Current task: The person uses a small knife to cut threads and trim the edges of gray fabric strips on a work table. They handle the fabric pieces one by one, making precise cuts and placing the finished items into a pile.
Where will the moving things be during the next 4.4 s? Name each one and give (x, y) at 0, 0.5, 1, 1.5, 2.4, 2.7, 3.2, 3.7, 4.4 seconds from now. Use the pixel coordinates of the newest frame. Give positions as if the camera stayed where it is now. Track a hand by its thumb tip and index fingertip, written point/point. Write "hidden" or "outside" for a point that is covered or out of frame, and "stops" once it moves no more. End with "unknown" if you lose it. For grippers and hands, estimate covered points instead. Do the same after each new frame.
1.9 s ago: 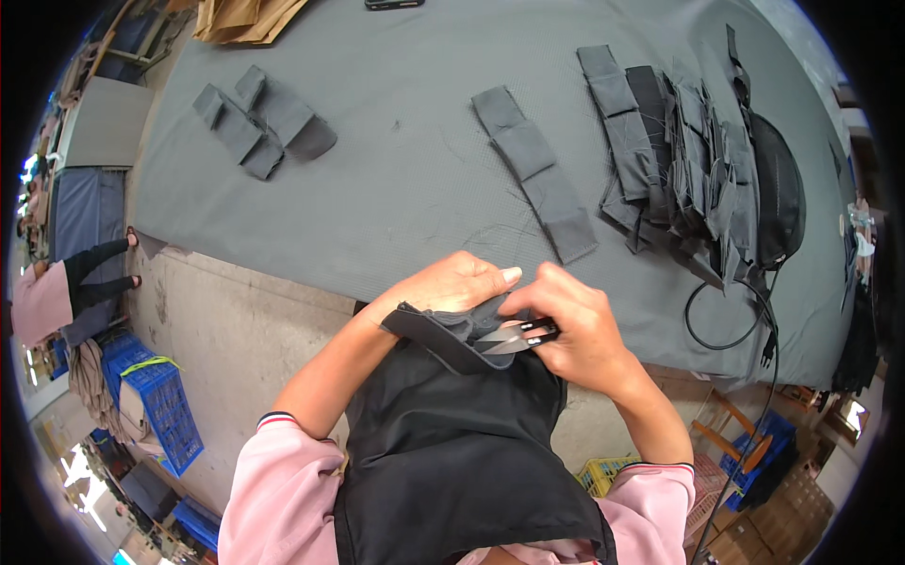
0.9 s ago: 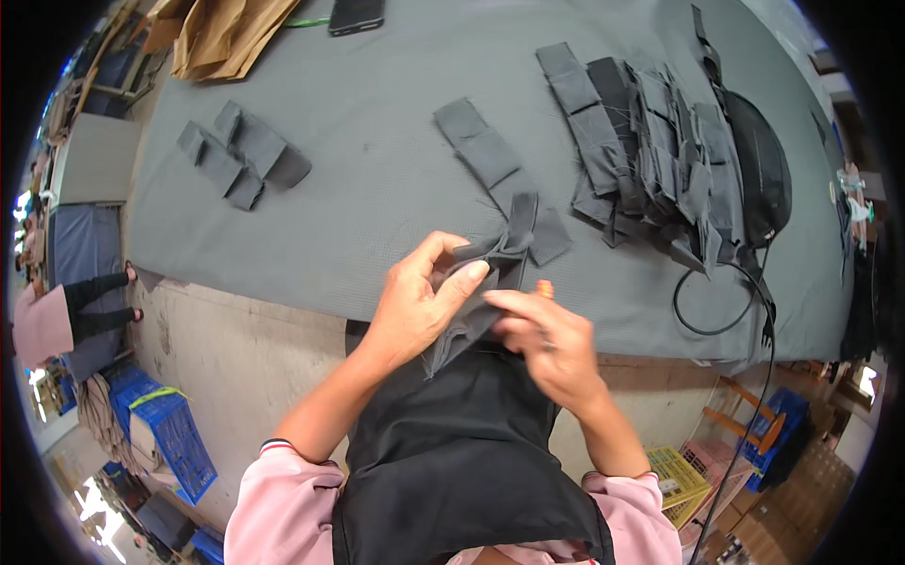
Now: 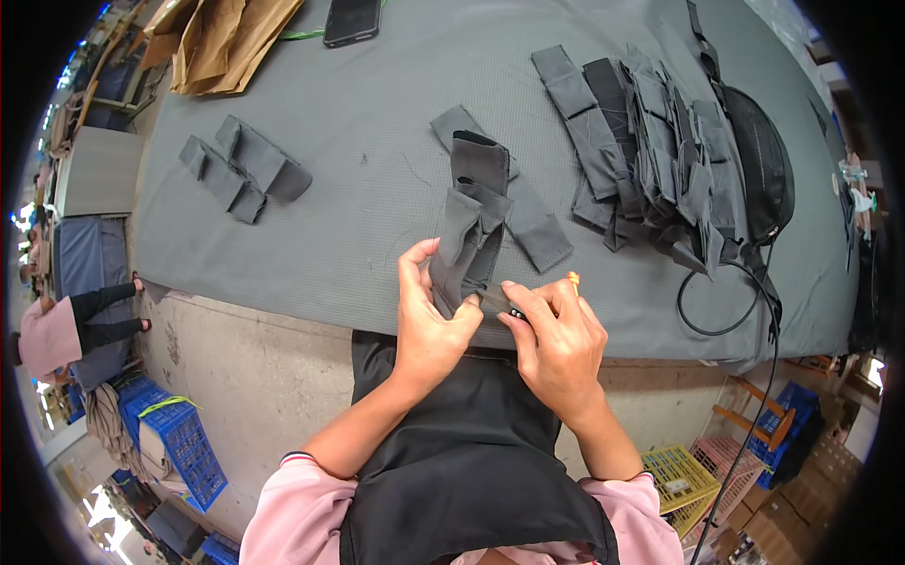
gray fabric strip with pockets: (474, 219) (473, 216) (475, 212) (489, 228) (466, 228) (468, 228) (471, 228) (460, 231) (453, 227)
black-handled thread snips: (515, 311) (497, 297) (510, 298) (515, 298) (538, 305) (526, 303) (522, 303) (524, 286) (510, 328)
left hand: (475, 299)/(437, 238) (472, 295)/(434, 236) (472, 288)/(433, 232) (484, 302)/(463, 244) (486, 295)/(439, 227) (485, 297)/(440, 231) (483, 300)/(437, 231) (461, 269)/(465, 234) (426, 228)/(480, 216)
right hand: (510, 316)/(516, 289) (512, 308)/(507, 287) (512, 310)/(515, 283) (511, 296)/(503, 255) (524, 308)/(535, 290) (515, 307)/(527, 293) (515, 310)/(528, 294) (517, 297)/(526, 279) (495, 330)/(512, 308)

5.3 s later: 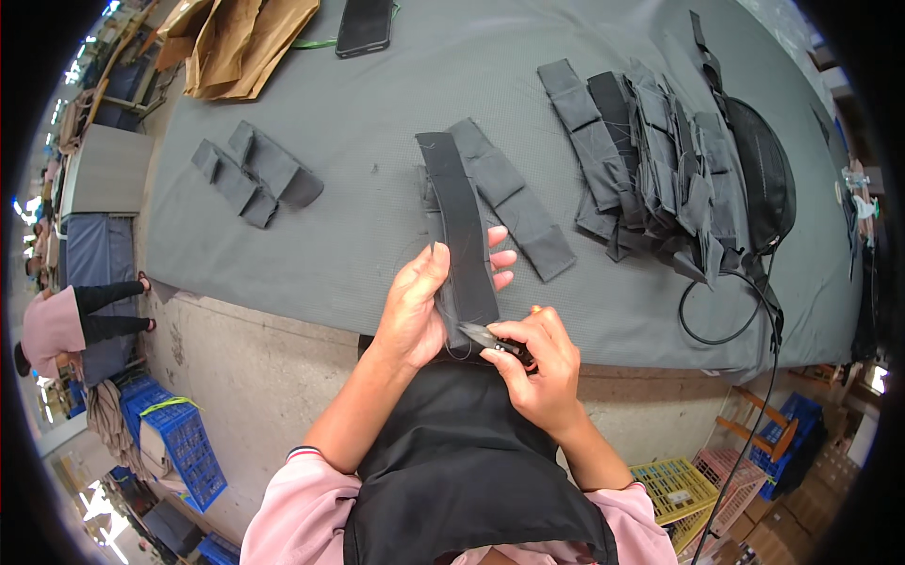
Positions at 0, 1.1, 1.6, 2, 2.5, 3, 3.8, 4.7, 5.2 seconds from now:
gray fabric strip with pockets: (461, 239) (467, 251) (474, 258) (473, 268) (483, 271) (471, 268) (471, 292) (472, 304) (476, 306)
black-handled thread snips: (501, 345) (532, 331) (531, 317) (522, 327) (486, 327) (495, 335) (541, 322) (539, 304) (525, 307)
left hand: (435, 236)/(482, 232) (445, 259)/(482, 245) (447, 264)/(484, 253) (449, 269)/(473, 258) (469, 285)/(506, 282) (455, 275)/(490, 269) (460, 266)/(488, 266) (471, 279)/(482, 287) (491, 298)/(499, 286)
right hand: (486, 349)/(497, 328) (519, 335)/(533, 315) (523, 319)/(535, 304) (512, 328)/(524, 310) (475, 327)/(486, 305) (482, 332)/(492, 316) (521, 329)/(540, 301) (530, 306)/(540, 286) (514, 309)/(526, 286)

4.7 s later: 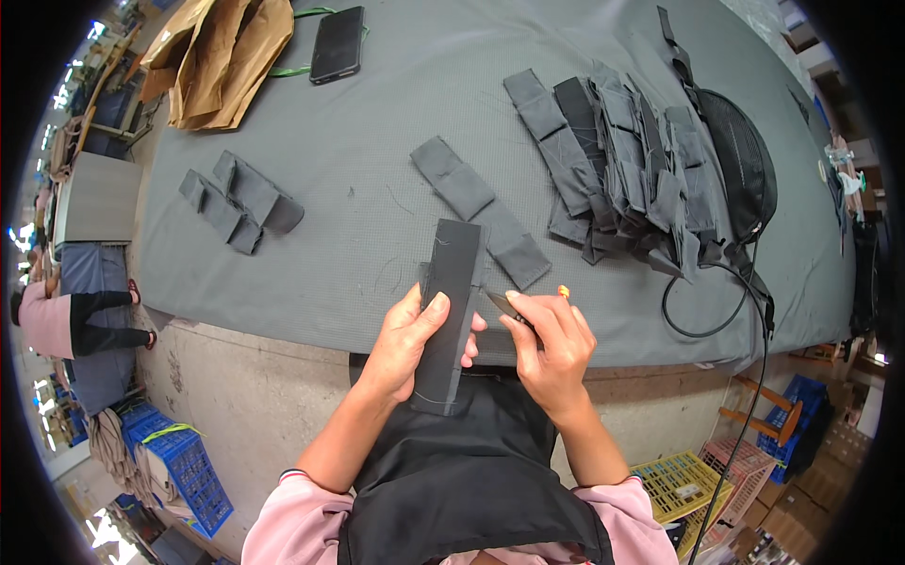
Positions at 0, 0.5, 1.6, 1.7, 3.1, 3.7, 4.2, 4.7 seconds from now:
gray fabric strip with pockets: (450, 316) (454, 318) (466, 344) (466, 344) (466, 315) (468, 302) (466, 298) (461, 337)
black-handled thread snips: (515, 312) (502, 316) (527, 300) (527, 302) (545, 300) (548, 318) (545, 306) (518, 273)
left hand: (446, 292)/(458, 299) (467, 309)/(476, 297) (468, 291)/(486, 274) (467, 291)/(486, 274) (485, 341)/(485, 300) (480, 323)/(478, 282) (479, 324)/(480, 284) (472, 335)/(479, 312)
right hand: (507, 315)/(514, 295) (491, 319)/(500, 296) (520, 308)/(532, 281) (519, 309)/(529, 283) (509, 308)/(520, 301) (525, 317)/(545, 297) (524, 304)/(538, 293) (495, 271)/(500, 271)

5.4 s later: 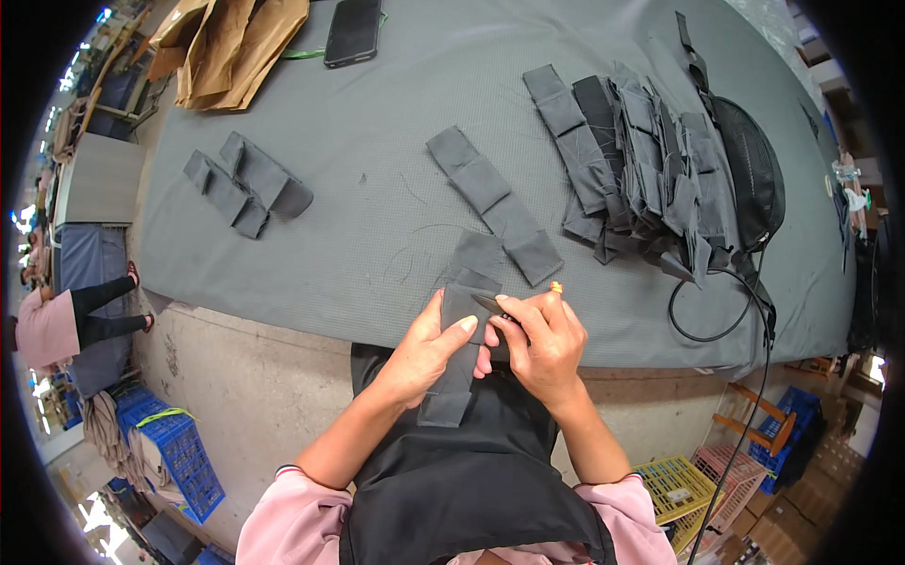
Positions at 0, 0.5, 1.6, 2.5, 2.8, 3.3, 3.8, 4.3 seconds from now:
gray fabric strip with pockets: (461, 328) (461, 321) (459, 338) (475, 308) (468, 302) (463, 292) (460, 290) (452, 285)
black-handled thread snips: (502, 312) (497, 312) (510, 307) (500, 344) (502, 330) (525, 329) (501, 326) (495, 329)
left hand: (478, 318)/(481, 301) (481, 317)/(484, 295) (464, 309)/(486, 321) (476, 317)/(458, 284) (474, 312)/(463, 285) (467, 301)/(473, 272) (466, 304)/(471, 273) (463, 310)/(457, 267)
right hand: (503, 317)/(508, 301) (490, 317)/(498, 297) (497, 312)/(507, 295) (488, 328)/(487, 315) (496, 338)/(479, 312) (511, 335)/(527, 314) (501, 334)/(508, 309) (492, 337)/(499, 308)

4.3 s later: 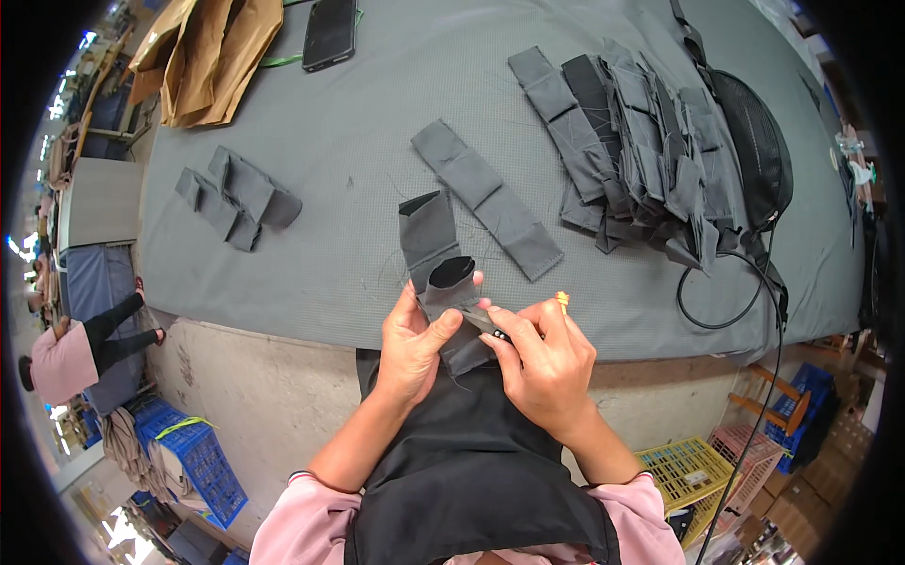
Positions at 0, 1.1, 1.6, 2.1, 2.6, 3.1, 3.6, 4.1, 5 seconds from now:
gray fabric strip with pockets: (447, 287) (447, 285) (443, 286) (440, 287) (445, 284) (448, 283) (467, 308) (469, 301) (472, 340)
left hand: (459, 311)/(451, 267) (461, 304)/(446, 264) (460, 306)/(442, 265) (460, 307)/(434, 267) (461, 304)/(441, 266) (465, 305)/(450, 262) (465, 321)/(453, 270) (475, 320)/(458, 271) (483, 348)/(484, 305)

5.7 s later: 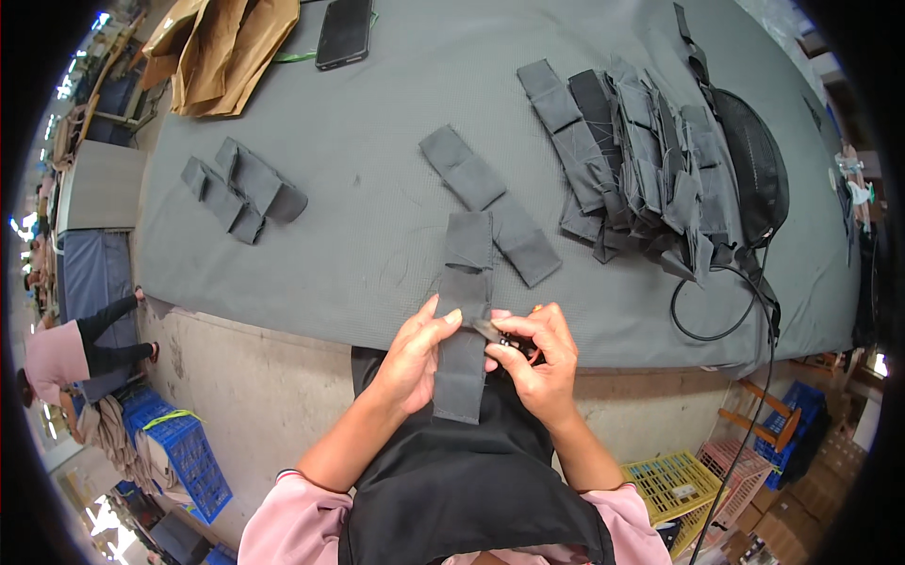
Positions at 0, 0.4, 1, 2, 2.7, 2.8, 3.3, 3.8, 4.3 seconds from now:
gray fabric strip with pockets: (464, 316) (473, 319) (466, 316) (469, 318) (488, 309) (487, 310) (491, 308) (422, 259) (426, 261)
black-handled thread snips: (508, 340) (536, 315) (524, 310) (525, 305) (512, 311) (511, 310) (532, 316) (495, 358) (481, 356)
left hand: (458, 311)/(475, 300) (471, 336)/(479, 297) (469, 335)/(476, 296) (470, 339)/(476, 293) (486, 344)/(472, 286) (485, 346)/(468, 288) (485, 344)/(469, 292) (411, 241)/(424, 233) (418, 235)/(433, 228)
right hand: (493, 341)/(498, 322) (521, 322)/(532, 297) (519, 318)/(529, 292) (517, 309)/(524, 291) (512, 314)/(510, 291) (511, 313)/(509, 291) (515, 309)/(523, 292) (479, 364)/(487, 342) (481, 364)/(484, 346)

